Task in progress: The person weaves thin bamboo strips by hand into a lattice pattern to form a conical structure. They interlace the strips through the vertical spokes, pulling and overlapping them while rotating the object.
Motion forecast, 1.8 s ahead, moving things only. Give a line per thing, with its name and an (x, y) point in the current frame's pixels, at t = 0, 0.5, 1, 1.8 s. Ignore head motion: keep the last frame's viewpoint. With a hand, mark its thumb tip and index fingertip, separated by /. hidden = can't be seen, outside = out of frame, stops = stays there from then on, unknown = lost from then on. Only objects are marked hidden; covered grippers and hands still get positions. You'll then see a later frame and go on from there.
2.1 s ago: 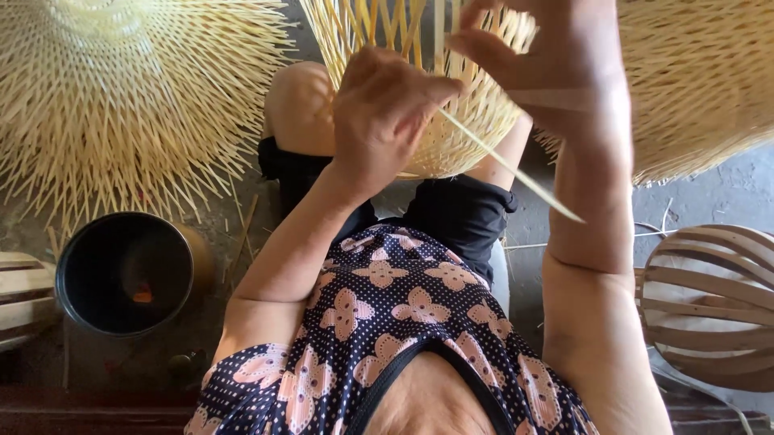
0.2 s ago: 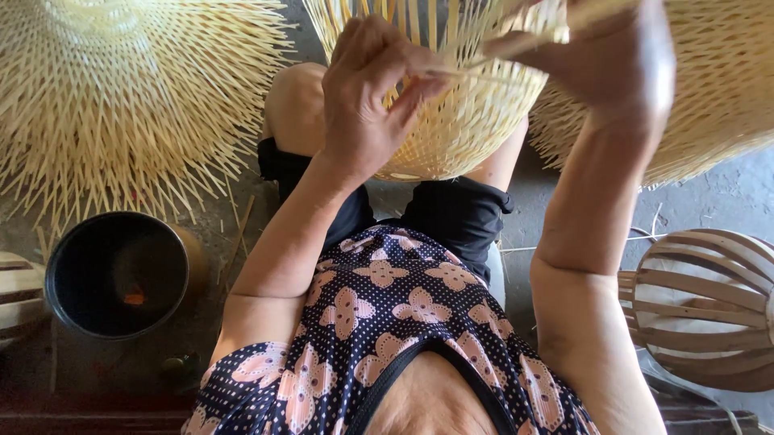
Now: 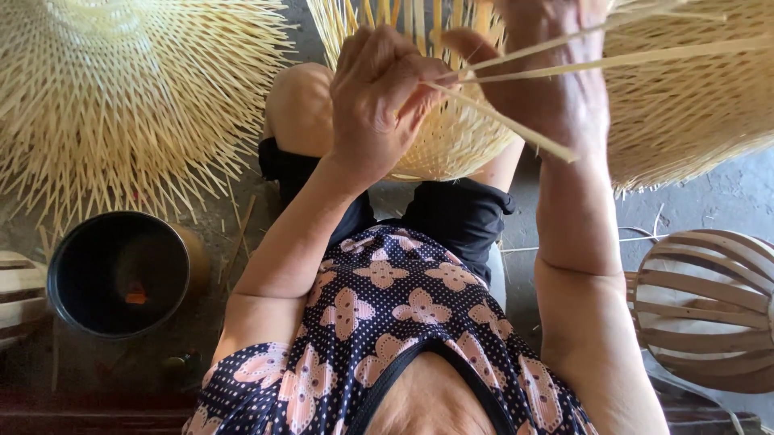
partly woven conical bamboo basket: (438, 87) (438, 86) (447, 86) (455, 90)
left hand: (455, 72)/(441, 71) (449, 84)/(426, 60) (443, 70)/(427, 58) (439, 75)/(423, 57)
right hand: (457, 42)/(489, 11) (526, 6)/(568, 32) (589, 31)/(627, 23) (445, 143)/(509, 73)

